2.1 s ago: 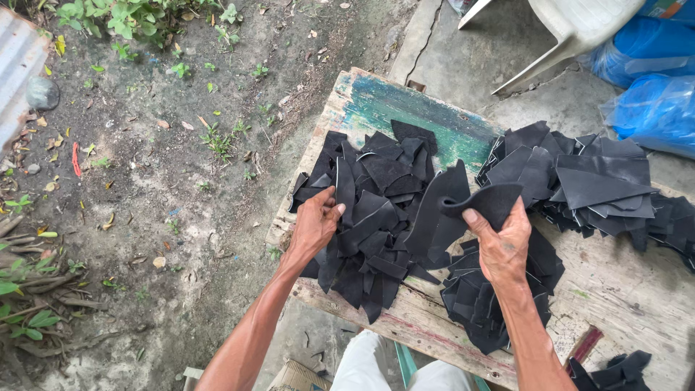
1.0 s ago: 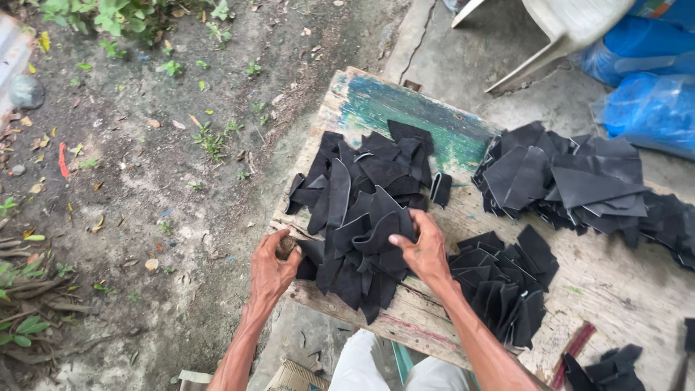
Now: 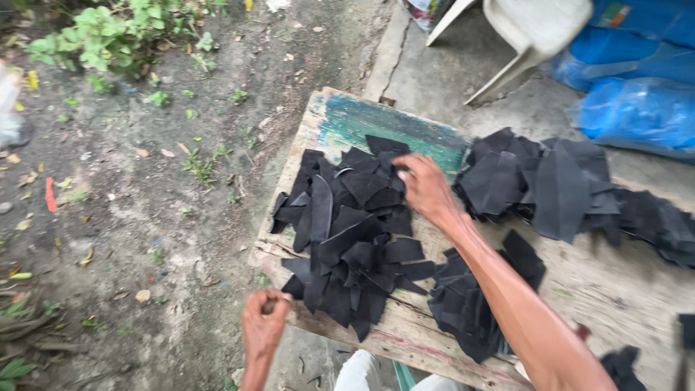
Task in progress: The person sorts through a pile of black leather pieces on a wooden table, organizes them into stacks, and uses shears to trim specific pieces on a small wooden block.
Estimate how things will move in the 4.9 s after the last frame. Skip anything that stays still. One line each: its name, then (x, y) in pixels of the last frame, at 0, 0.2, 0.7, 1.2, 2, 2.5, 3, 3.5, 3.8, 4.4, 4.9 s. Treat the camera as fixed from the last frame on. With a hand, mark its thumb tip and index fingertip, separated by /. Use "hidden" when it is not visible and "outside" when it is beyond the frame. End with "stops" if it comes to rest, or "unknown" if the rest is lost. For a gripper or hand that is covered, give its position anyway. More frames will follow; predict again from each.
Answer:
round brown stone: (267, 306) (292, 320) (334, 326) (332, 323) (335, 304) (362, 310) (385, 315) (383, 331) (383, 331) (383, 331) (403, 354)
curved black leather strip: hidden hidden hidden hidden hidden (569, 360) (575, 364) (577, 387) stops
left hand: (286, 298)/(281, 301) (312, 316)/(286, 301) (349, 324)/(332, 302) (348, 323)/(332, 305) (354, 294)/(346, 299) (407, 347)/(412, 321) (391, 325)/(392, 303) (427, 311)/(421, 293) (398, 284)/(396, 264) (386, 242)/(386, 231) (321, 175)/(321, 169)
right hand: (403, 177)/(398, 164) (358, 171)/(362, 136) (381, 167)/(382, 151) (380, 223)/(379, 212) (549, 327)/(549, 313) (555, 349)/(554, 337) (578, 361)/(578, 347) (517, 286)/(530, 261) (518, 285)/(526, 257) (449, 299)/(449, 277) (397, 373)/(395, 347)

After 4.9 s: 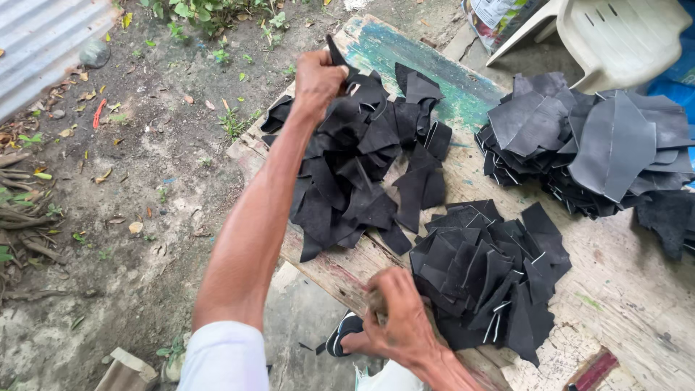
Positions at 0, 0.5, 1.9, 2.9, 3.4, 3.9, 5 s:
round brown stone: (376, 301) (360, 265) (439, 370) (377, 294) stops
pentagonal black leather piece: hidden hidden (380, 196) (340, 230) outside outside outside
left hand: (345, 71)/(347, 68) (324, 194)/(314, 175) (361, 195)/(360, 193) (323, 244)/(319, 225) (513, 382)/(512, 370) outside/(504, 388) (523, 320)/(536, 306)
right hand: (361, 318)/(369, 284) (353, 238)/(353, 243) outside/(426, 348) outside/(475, 373) outside outside outside

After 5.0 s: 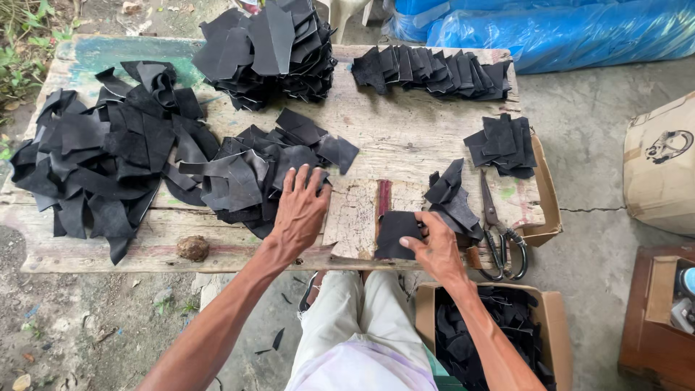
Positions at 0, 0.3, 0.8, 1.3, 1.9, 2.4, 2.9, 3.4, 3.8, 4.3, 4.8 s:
pentagonal black leather piece: (399, 235) (398, 233) (377, 222) (390, 213) (389, 242) (388, 242) (390, 243) (390, 246) (382, 245) (382, 245) (397, 232)
small bunch of black leather scraps: (453, 199) (453, 199) (453, 199) (453, 199) (453, 199) (453, 199) (443, 194) (442, 180) (417, 185) (311, 160) (81, 123)
curved black leather strip: hidden hidden (414, 229) (435, 206) hidden hidden hidden hidden hidden hidden hidden
left hand: (317, 200)/(322, 186) (387, 223)/(382, 204) (366, 208)/(371, 200) (373, 214)/(370, 207) (371, 241)/(362, 244) (371, 239)/(363, 241) (373, 237)/(358, 251) (376, 228)/(361, 242) (386, 190)/(376, 161) (310, 180)/(313, 168) (86, 133)/(71, 127)
right hand: (404, 239)/(412, 217) (408, 235)/(412, 210) (428, 241)/(425, 217) (429, 237)/(432, 221) (409, 253)/(409, 233) (408, 263)/(414, 235) (442, 227)/(432, 182) (454, 194)/(439, 171) (431, 183)/(421, 167) (333, 169)/(321, 164) (403, 257)/(410, 224)

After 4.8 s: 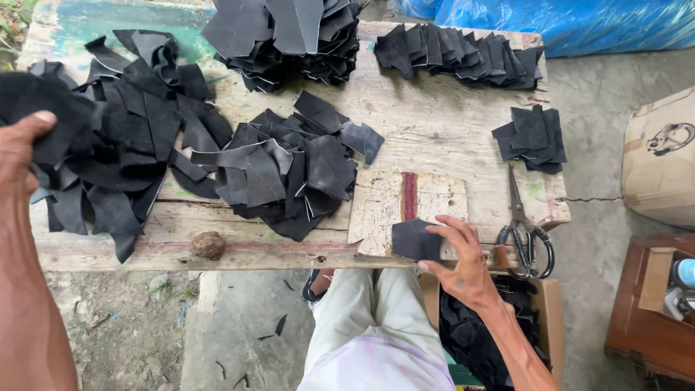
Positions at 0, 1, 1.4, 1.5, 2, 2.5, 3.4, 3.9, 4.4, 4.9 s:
pentagonal black leather piece: (416, 240) (404, 247) (406, 253) (401, 248) (401, 249) (401, 250) (401, 245) (400, 233) (392, 234) (387, 233)
rounded black leather scrap: hidden (49, 138) outside (26, 43) (409, 206) (399, 221) hidden hidden hidden hidden
oval black leather piece: hidden hidden hidden hidden hidden hidden (130, 115) (92, 155) (97, 166) (97, 166)
small wooden block with red stripe: (409, 214) (409, 214) (409, 214) (409, 214) (409, 214) (409, 214) (409, 214) (397, 221) stops
left hand: (53, 125)/(34, 118) (45, 141)/(11, 126) (1, 86)/outside (38, 68)/(25, 55) (401, 207)/(412, 197) (389, 221)/(404, 209) (117, 131)/(106, 106) (84, 175)/(80, 157) (358, 223)/(346, 197) (386, 223)/(386, 207)
right hand: (421, 264)/(429, 230) (408, 273)/(411, 242) (408, 276)/(410, 253) (406, 276)/(409, 254) (406, 273)/(407, 252) (406, 274)/(408, 253) (410, 262)/(415, 236) (427, 246)/(430, 237) (417, 268)/(417, 246) (414, 265)/(419, 241)

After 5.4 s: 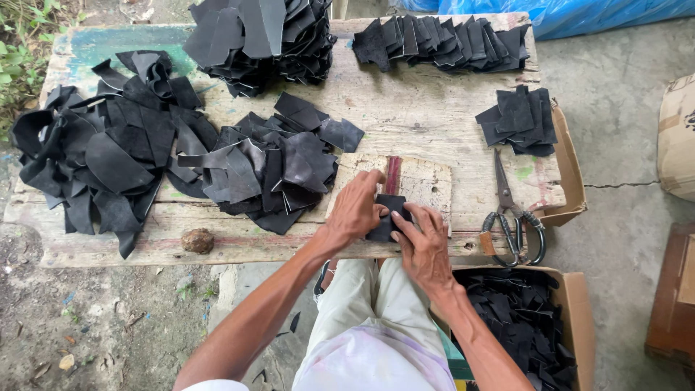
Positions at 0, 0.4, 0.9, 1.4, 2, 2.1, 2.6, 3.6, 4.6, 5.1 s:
pentagonal black leather piece: (388, 217) (386, 222) (393, 218) (401, 214) (411, 228) (410, 227) (413, 229) (408, 230) (385, 220) (387, 219)
small notched black leather piece: hidden hidden hidden hidden hidden hidden hidden (102, 126) (396, 183) (397, 194)
left hand: (383, 211)/(378, 186) (365, 227)/(366, 208) (375, 236)/(383, 227) (376, 247)/(386, 227) (123, 135)/(112, 121) (146, 129)/(131, 110) (199, 138)/(209, 128) (81, 127)/(85, 124) (384, 176)/(392, 165) (385, 178)/(397, 175)
right hand: (396, 233)/(397, 215) (391, 242)/(393, 216) (396, 240)/(390, 215) (398, 236)/(400, 216) (403, 244)/(401, 222) (402, 245)/(400, 221) (403, 246)/(401, 222) (400, 247)/(398, 226) (378, 240)/(379, 215) (380, 239)/(381, 214)

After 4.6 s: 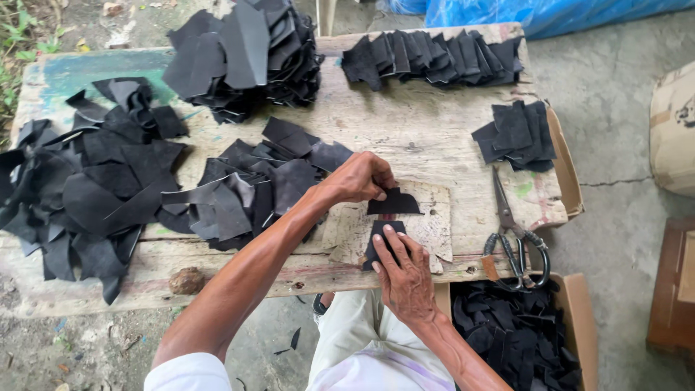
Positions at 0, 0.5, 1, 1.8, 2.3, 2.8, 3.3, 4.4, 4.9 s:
left hand: (381, 196)/(389, 184) (382, 196)/(394, 192) (387, 196)/(395, 187) (387, 197)/(396, 189) (379, 180)/(384, 173) (368, 192)/(377, 186) (355, 264)/(364, 253) (352, 376)/(359, 367) (328, 323)/(340, 311)
right hand: (377, 264)/(377, 238) (379, 264)/(380, 237) (377, 263)/(377, 236) (396, 260)/(382, 238) (398, 262)/(380, 244) (409, 255)/(386, 246) (416, 266)/(384, 242) (398, 264)/(379, 243) (396, 255)/(373, 238)

